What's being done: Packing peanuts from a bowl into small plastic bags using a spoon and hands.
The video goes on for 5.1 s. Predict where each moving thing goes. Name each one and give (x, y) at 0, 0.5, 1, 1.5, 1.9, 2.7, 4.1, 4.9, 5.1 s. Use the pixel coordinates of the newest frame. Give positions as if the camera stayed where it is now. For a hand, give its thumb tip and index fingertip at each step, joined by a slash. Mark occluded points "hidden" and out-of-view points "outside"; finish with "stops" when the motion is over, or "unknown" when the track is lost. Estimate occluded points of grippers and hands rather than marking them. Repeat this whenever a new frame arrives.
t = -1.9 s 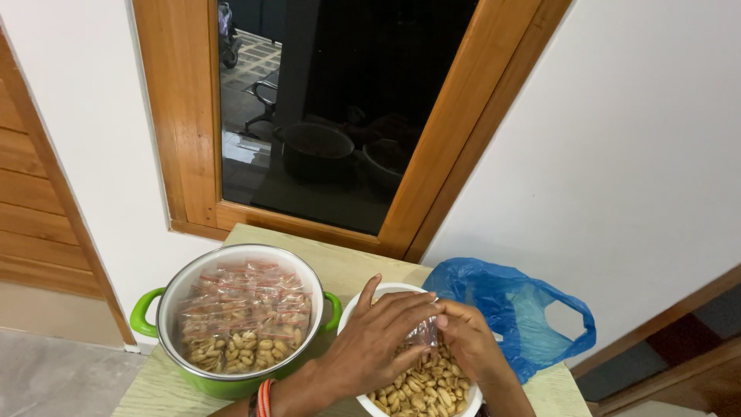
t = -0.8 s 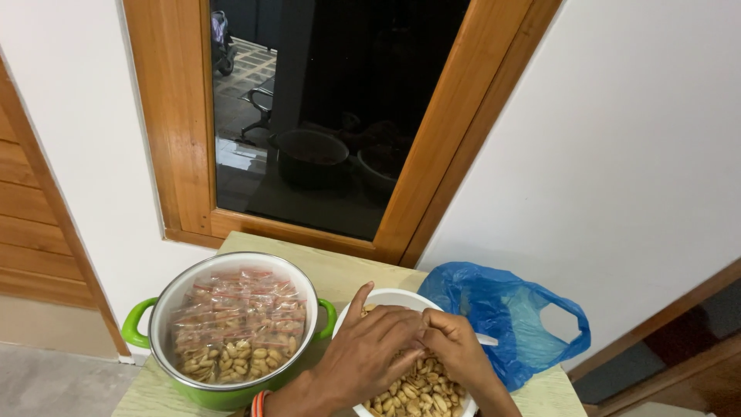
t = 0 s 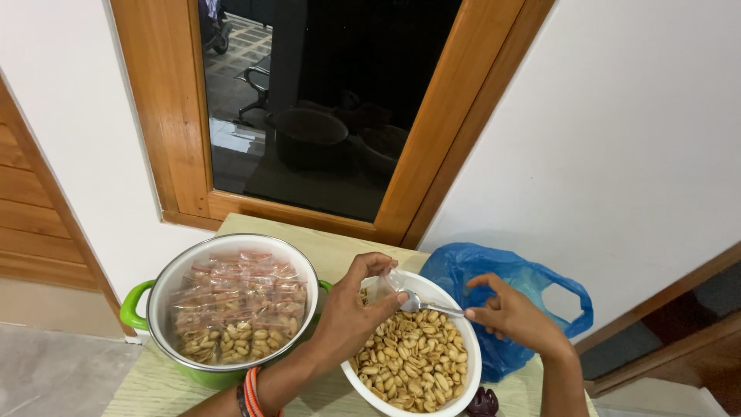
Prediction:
metal spoon: (435, 307) (436, 282) (421, 285) (455, 288) (443, 306) (477, 291) (471, 279) (465, 284) (479, 276)
small clear zip bag: (382, 287) (378, 288) (379, 290) (382, 292) (384, 299) (394, 307) (385, 297) (393, 305) (395, 308)
left hand: (403, 294)/(391, 266) (404, 295)/(389, 263) (405, 298)/(389, 263) (407, 302)/(390, 266) (411, 311)/(395, 269) (413, 328)/(406, 278) (408, 307)/(395, 261) (411, 319)/(402, 272) (412, 327)/(408, 274)
right hand: (461, 307)/(465, 291) (463, 269)/(452, 270) (451, 279)/(433, 284) (508, 269)/(485, 279) (466, 274)/(453, 294) (520, 252)/(504, 274) (524, 245)/(502, 262) (511, 241)/(495, 265) (528, 231)/(511, 257)

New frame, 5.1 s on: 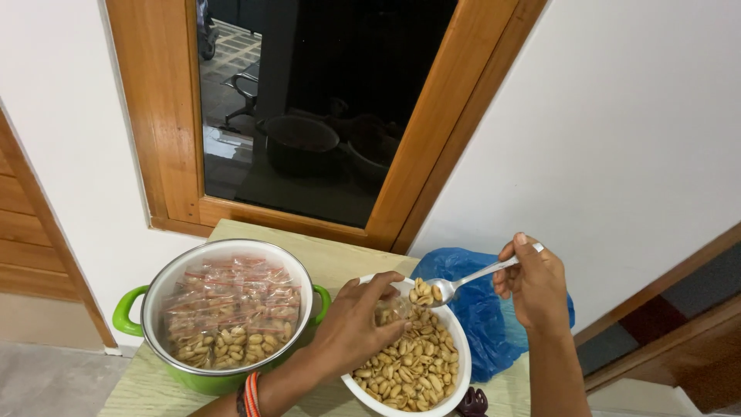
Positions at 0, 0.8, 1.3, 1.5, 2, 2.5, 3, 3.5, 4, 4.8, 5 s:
metal spoon: (472, 277) (470, 282) (411, 313) stops
left hand: (408, 327)/(403, 277) (402, 321)/(403, 279) (382, 304)/(398, 279) (388, 308)/(403, 281) (399, 326)/(401, 281) (399, 313)/(400, 293) (397, 319)/(404, 298) (397, 317)/(404, 297) (398, 316)/(404, 296) (405, 313)/(402, 303) (403, 311)/(404, 308)
right hand: (516, 235)/(500, 259) (521, 257)/(503, 273) (473, 287)/(471, 303) (450, 290)/(444, 283) (407, 306)/(415, 305) (408, 312)/(419, 311) (407, 317)/(409, 315) (408, 318)/(411, 314) (413, 316)/(416, 312) (412, 305)/(413, 302) (410, 304)/(411, 309)

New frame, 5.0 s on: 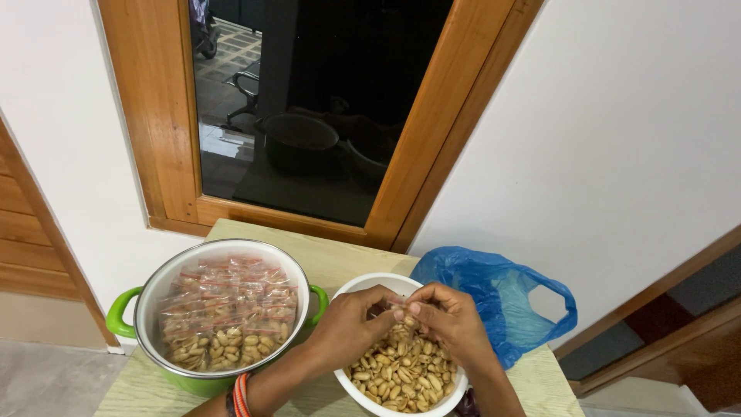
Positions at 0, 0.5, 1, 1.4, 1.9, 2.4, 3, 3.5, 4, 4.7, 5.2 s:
small clear zip bag: (399, 320) (396, 321) (393, 311) (394, 304) (394, 305) (383, 319) (208, 322) (209, 340) (214, 338) (215, 332) (215, 332)
left hand: (401, 311)/(402, 308) (393, 301)/(394, 309) (396, 311)/(401, 294) (399, 310)/(396, 284) (394, 314)/(397, 284) (384, 315)/(396, 292) (206, 322)/(239, 299) (193, 339)/(227, 332) (204, 333)/(235, 323) (263, 345)/(279, 287) (311, 314)/(323, 256)
right hand: (409, 304)/(410, 309) (422, 294)/(411, 297) (393, 322)/(387, 298) (389, 326)/(392, 295) (391, 326)/(395, 294) (385, 338)/(391, 295) (489, 322)/(497, 305) (510, 349)/(516, 329) (523, 360)/(528, 343) (510, 309)/(501, 302) (443, 313)/(450, 315)

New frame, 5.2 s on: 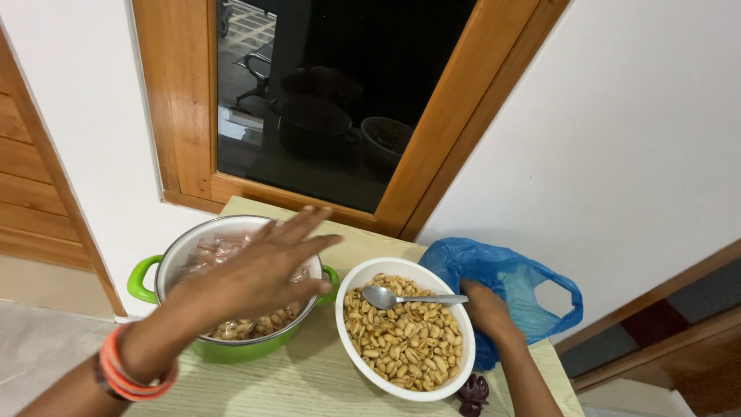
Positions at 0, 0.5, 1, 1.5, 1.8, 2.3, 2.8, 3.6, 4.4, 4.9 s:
small clear zip bag: hidden hidden hidden hidden (514, 296) (463, 299) (399, 278) (414, 298) (411, 289) (411, 287)
left hand: (331, 290)/(344, 236) (430, 340)/(442, 303) (426, 321)/(433, 299) (424, 320)/(428, 304) (423, 318)/(428, 304) (430, 301)/(426, 256) (407, 275)/(393, 234) (422, 320)/(440, 268) (420, 310)/(425, 261) (424, 308)/(425, 261)
right hand: (452, 301)/(458, 304) (485, 293)/(476, 279) (452, 299)/(447, 293) (508, 292)/(492, 286) (528, 276)/(520, 272) (499, 268)/(503, 269) (417, 287)/(408, 268) (422, 283)/(421, 285) (430, 277)/(424, 285) (429, 278)/(423, 283)

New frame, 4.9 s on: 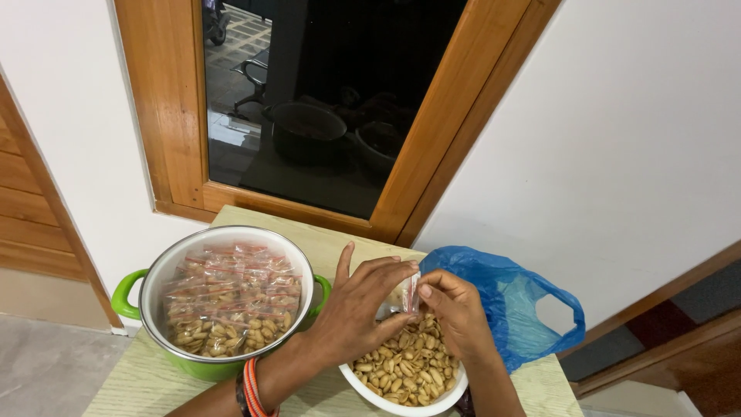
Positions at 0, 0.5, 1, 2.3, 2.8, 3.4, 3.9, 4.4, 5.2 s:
left hand: (416, 318)/(415, 269) (416, 318)/(416, 268) (410, 319)/(421, 275) (400, 307)/(397, 299) (403, 310)/(396, 301) (388, 306)/(384, 303) (389, 305)/(387, 306) (383, 296)/(385, 304) (401, 316)/(413, 282)
right hand: (421, 286)/(415, 291) (421, 288)/(415, 291) (415, 291)/(411, 291) (407, 297)/(405, 301) (407, 299)/(404, 305) (411, 297)/(412, 303) (414, 304)/(396, 295) (392, 319)/(389, 294) (401, 307)/(393, 303)

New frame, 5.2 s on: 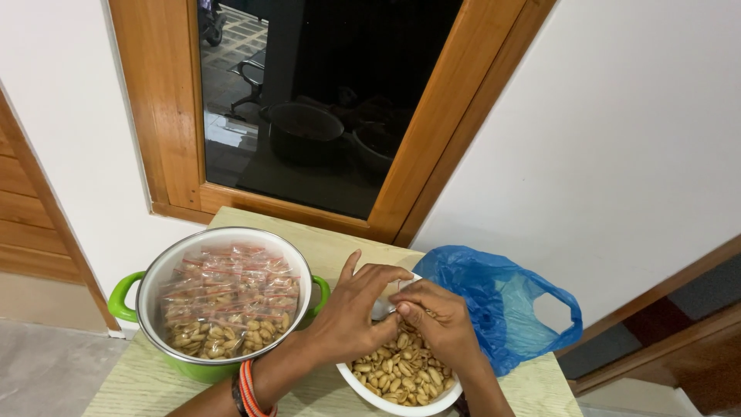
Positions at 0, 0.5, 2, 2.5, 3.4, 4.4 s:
metal spoon: hidden hidden (421, 290) (500, 304) (453, 319) (445, 345)
small clear zip bag: (388, 302) (388, 298) (381, 287) (380, 290) stops
left hand: (400, 314)/(411, 280) (404, 308)/(409, 276) (400, 301)/(395, 265) stops
right hand: (400, 305)/(391, 301) (405, 305)/(389, 300) (444, 285)/(442, 287) (548, 271)/(522, 289) (479, 264)/(476, 295) (462, 307)/(453, 324)

